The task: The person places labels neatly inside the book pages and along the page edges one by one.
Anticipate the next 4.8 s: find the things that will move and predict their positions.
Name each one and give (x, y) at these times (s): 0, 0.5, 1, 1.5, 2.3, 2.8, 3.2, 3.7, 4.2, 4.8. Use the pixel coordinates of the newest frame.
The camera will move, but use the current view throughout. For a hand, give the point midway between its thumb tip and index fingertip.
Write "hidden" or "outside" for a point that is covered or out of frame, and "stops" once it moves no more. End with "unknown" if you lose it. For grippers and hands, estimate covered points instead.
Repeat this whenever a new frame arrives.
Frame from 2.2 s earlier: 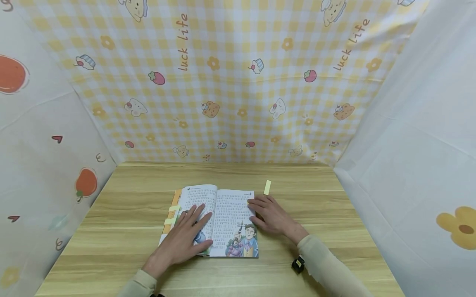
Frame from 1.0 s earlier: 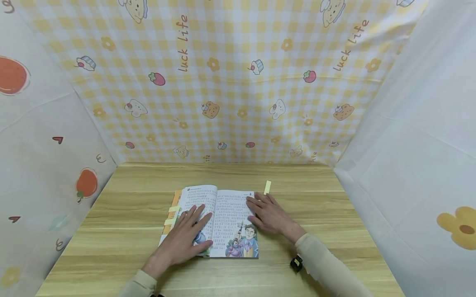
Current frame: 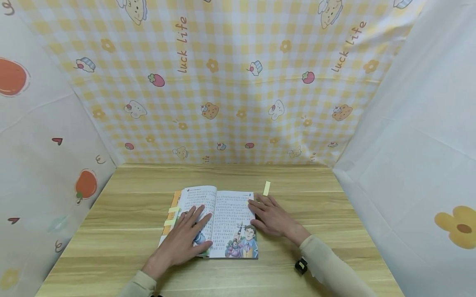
right hand: (247, 214) (250, 215) (251, 215) (250, 217) (245, 237) (245, 246) (245, 248) (245, 247) (248, 249) (250, 246)

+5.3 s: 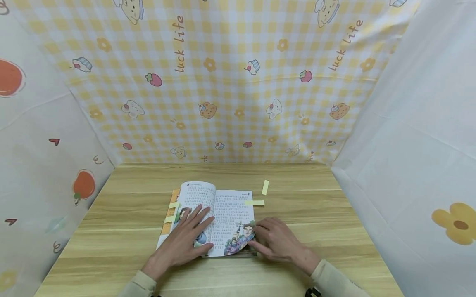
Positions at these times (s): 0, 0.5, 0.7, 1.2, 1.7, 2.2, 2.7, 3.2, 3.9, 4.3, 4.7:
yellow sticky label: (255, 202) (255, 201) (254, 199) (242, 189) (229, 188) (221, 188) (206, 191) (188, 195) (179, 186) (175, 192) (175, 191)
illustrated book page: (233, 223) (233, 223) (232, 223) (229, 222) (227, 220) (224, 216) (217, 215) (208, 219) (198, 214) stops
left hand: (210, 232) (209, 230) (208, 230) (205, 227) (200, 225) (196, 223) (195, 223) (193, 224) (192, 226) (193, 227) (200, 228)
right hand: (249, 241) (245, 237) (244, 235) (238, 233) (227, 236) (219, 238) (213, 240) (210, 243) (204, 248) (203, 252) (204, 253)

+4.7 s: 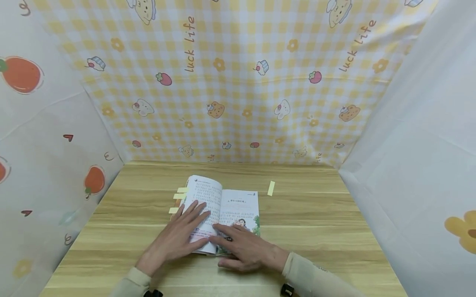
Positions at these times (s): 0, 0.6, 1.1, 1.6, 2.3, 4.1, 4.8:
right hand: (210, 252) (216, 253) (237, 236) (255, 216) (266, 196) (265, 189) (265, 188)

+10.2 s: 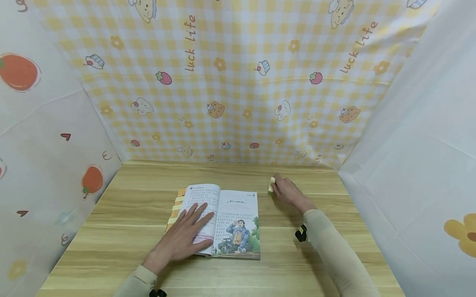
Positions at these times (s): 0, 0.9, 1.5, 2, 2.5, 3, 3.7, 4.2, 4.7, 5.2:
yellow sticky label: (271, 184) (272, 185) (271, 189) (272, 191) (272, 193) (272, 197) (269, 206) (268, 210) (266, 213) (263, 217)
right hand: (271, 186) (271, 185) (271, 187) (271, 191) (270, 193) (270, 197) (265, 207) (263, 212) (260, 216) (256, 220)

